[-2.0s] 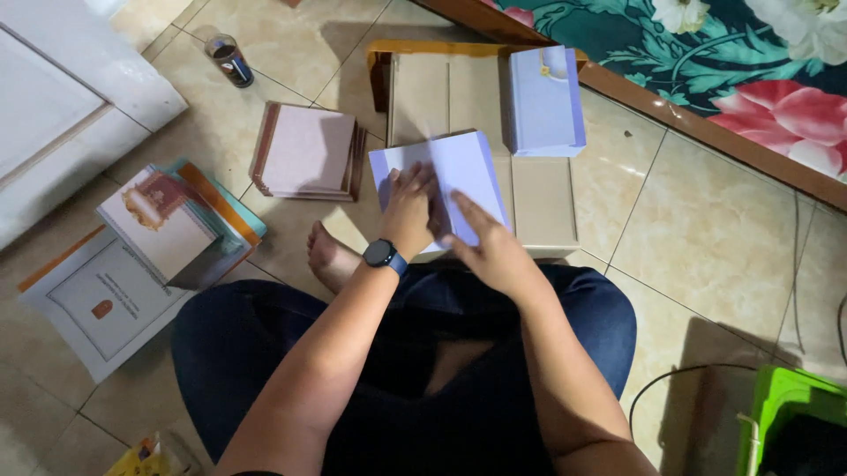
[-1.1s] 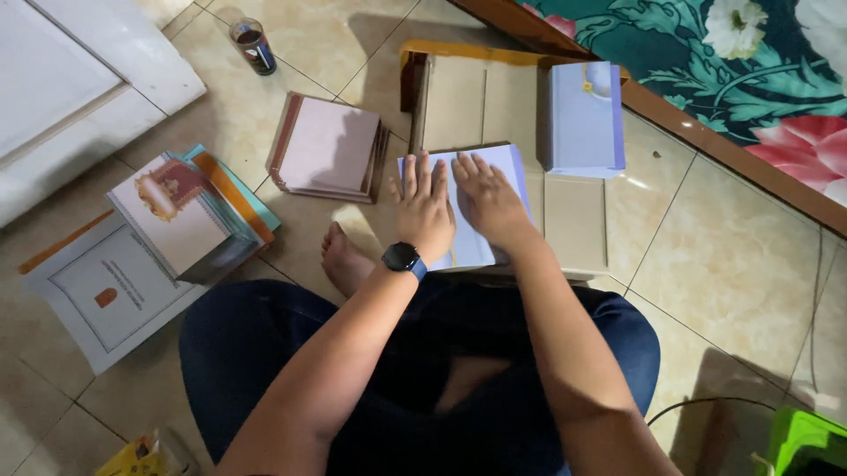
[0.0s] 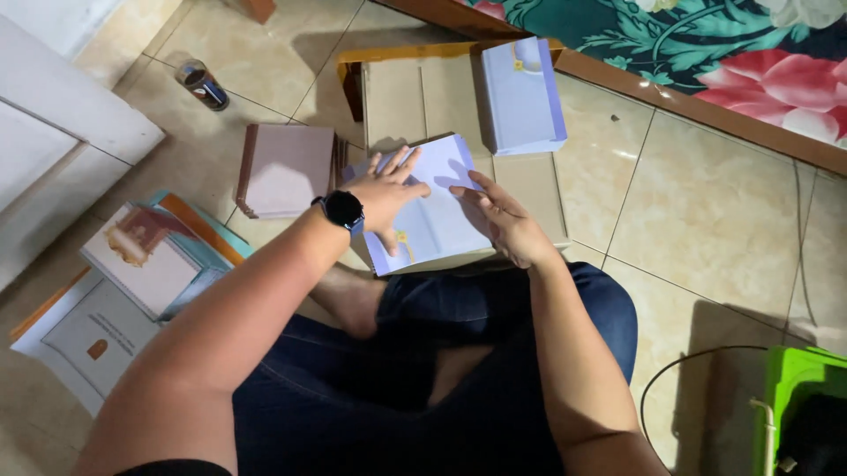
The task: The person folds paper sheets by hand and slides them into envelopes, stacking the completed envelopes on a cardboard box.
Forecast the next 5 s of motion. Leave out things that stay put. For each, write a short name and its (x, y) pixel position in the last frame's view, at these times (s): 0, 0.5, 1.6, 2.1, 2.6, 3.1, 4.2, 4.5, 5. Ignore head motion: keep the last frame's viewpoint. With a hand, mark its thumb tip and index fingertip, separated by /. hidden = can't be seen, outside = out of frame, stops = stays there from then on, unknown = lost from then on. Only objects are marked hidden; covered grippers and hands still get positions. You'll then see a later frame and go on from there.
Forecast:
lavender folding paper card: (394, 218) (375, 226) (529, 98) (526, 102) (527, 101) (524, 98) (524, 89) stops
lavender folding paper card: (450, 192) (450, 192) (450, 192) (450, 192) (450, 192) (450, 192) (413, 199) (412, 198) (407, 193)
left hand: (392, 258)/(422, 196) (385, 244)/(364, 176) (520, 154)/(505, 103) (521, 166)/(501, 116) (518, 164)/(504, 121) (518, 160)/(504, 125) (430, 197)/(421, 170) (428, 195)/(418, 169) (434, 190)/(417, 171)
right hand: (488, 200)/(477, 172) (485, 205)/(469, 178) (552, 124)/(570, 88) (546, 126)/(563, 95) (529, 158)/(557, 99) (528, 155)/(553, 97) (469, 220)/(481, 189) (478, 204)/(471, 187) (462, 193)/(461, 200)

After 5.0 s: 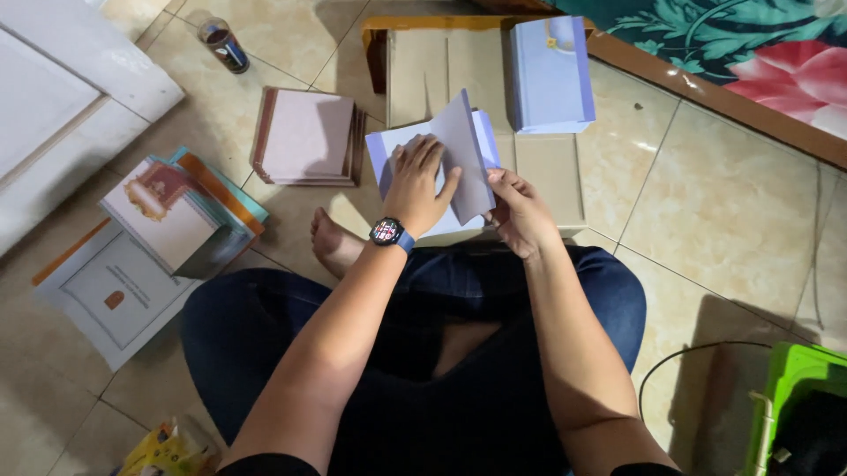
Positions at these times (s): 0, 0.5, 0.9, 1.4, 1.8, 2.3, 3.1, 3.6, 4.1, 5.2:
lavender folding paper card: (437, 167) (425, 169) (428, 177) (404, 189) (404, 190) (404, 185) (409, 193) (389, 191) (498, 96) (558, 69)
left hand: (458, 168)/(442, 148) (461, 171)/(449, 167) (434, 177)/(425, 129) (420, 169)/(420, 134) (417, 174)/(414, 137) (420, 168)/(417, 136) (420, 207)/(406, 143) (382, 184)/(351, 138) (471, 115)/(466, 99) (539, 135)/(530, 86)
right hand: (488, 173)/(486, 180) (454, 206)/(457, 180) (484, 187)/(491, 157) (448, 215)/(433, 191) (425, 160)/(417, 127) (445, 224)/(469, 158) (497, 187)/(485, 158) (491, 194)/(480, 163) (527, 150)/(556, 109) (580, 116)/(594, 90)

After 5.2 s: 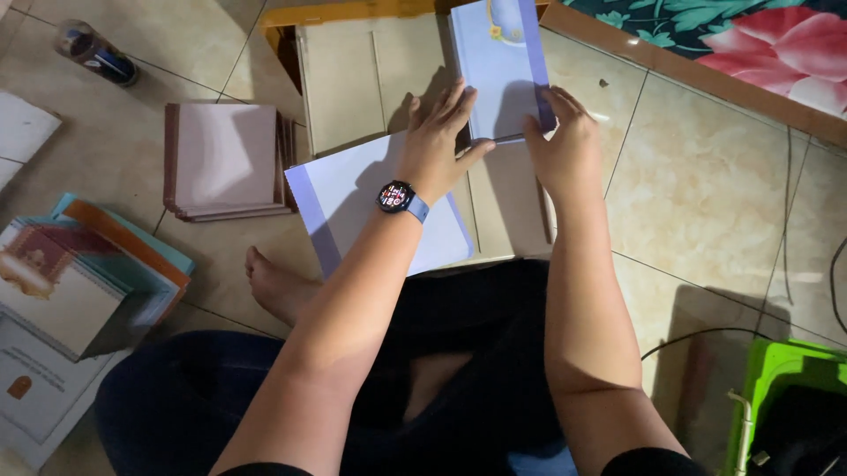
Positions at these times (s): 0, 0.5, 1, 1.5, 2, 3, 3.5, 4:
lavender folding paper card: (503, 69) (502, 69) (496, 65) (506, 89) stops
lavender folding paper card: (371, 209) (371, 209) (371, 209) (371, 209) (371, 209) (387, 225) (377, 227) (372, 229)
left hand: (490, 145)/(474, 91) (493, 143)/(477, 93) (489, 129)/(468, 87) (366, 228)/(328, 198) (411, 254)/(407, 219) (409, 249)/(386, 201) (405, 245)/(387, 224) (394, 229)/(401, 223)
right hand: (532, 125)/(544, 94) (523, 123)/(542, 81) (545, 110)/(543, 112) (486, 175)/(478, 183) (480, 202)/(479, 194) (442, 247)/(453, 221) (428, 249)/(417, 224) (399, 269)/(400, 228)

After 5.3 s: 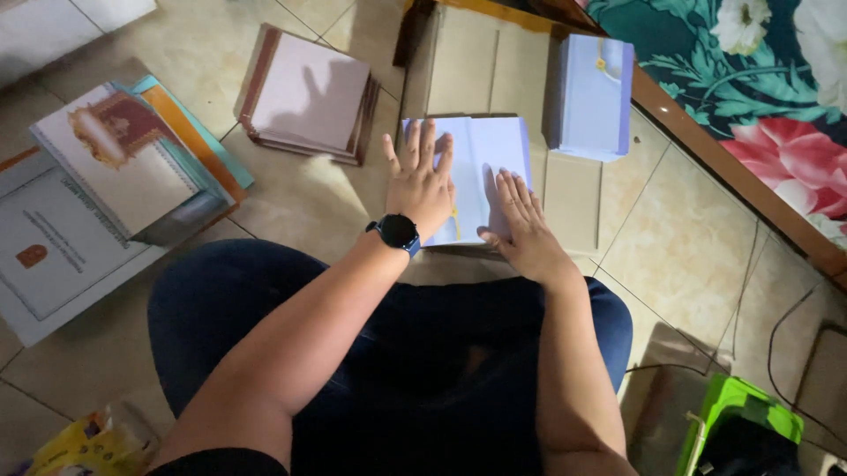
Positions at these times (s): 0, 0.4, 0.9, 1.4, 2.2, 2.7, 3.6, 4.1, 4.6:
lavender folding paper card: (437, 181) (434, 195) (424, 204) (467, 125) (604, 92) (594, 93) stops
lavender folding paper card: hidden (494, 178) (494, 178) (494, 178) (494, 178) (494, 178) (494, 178) (472, 173) (452, 181)
left hand: (444, 174)/(448, 138) (450, 231)/(471, 175) (429, 207)/(421, 138) (428, 131)/(429, 126) (589, 147)/(591, 88) (582, 154)/(576, 114) (495, 198)/(491, 165) (478, 202)/(473, 171) (420, 149)/(426, 108)
right hand: (480, 237)/(498, 177) (517, 214)/(510, 183) (522, 215)/(515, 187) (570, 193)/(562, 169) (648, 134)/(663, 118) (626, 142)/(642, 118) (529, 181)/(544, 174) (509, 204)/(533, 176) (470, 234)/(468, 207)

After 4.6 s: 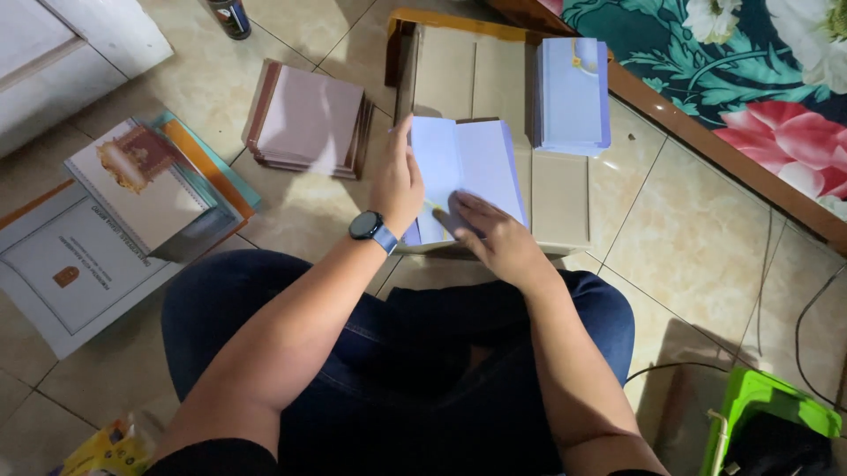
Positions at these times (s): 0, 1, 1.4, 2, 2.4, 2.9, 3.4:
lavender folding paper card: (434, 182) (427, 192) (411, 200) (410, 206) (555, 101) (593, 88) (588, 88)
left hand: (407, 157)/(409, 117) (441, 198)/(474, 181) (440, 236)/(446, 166) (384, 183)/(381, 173) (501, 123)/(495, 116) (559, 156)/(556, 100) (561, 145)/(556, 100)
right hand: (457, 233)/(455, 208) (465, 239)/(490, 166) (475, 207)/(493, 165) (494, 197)/(500, 159) (554, 171)/(569, 135) (618, 120)/(629, 94) (595, 133)/(619, 106)

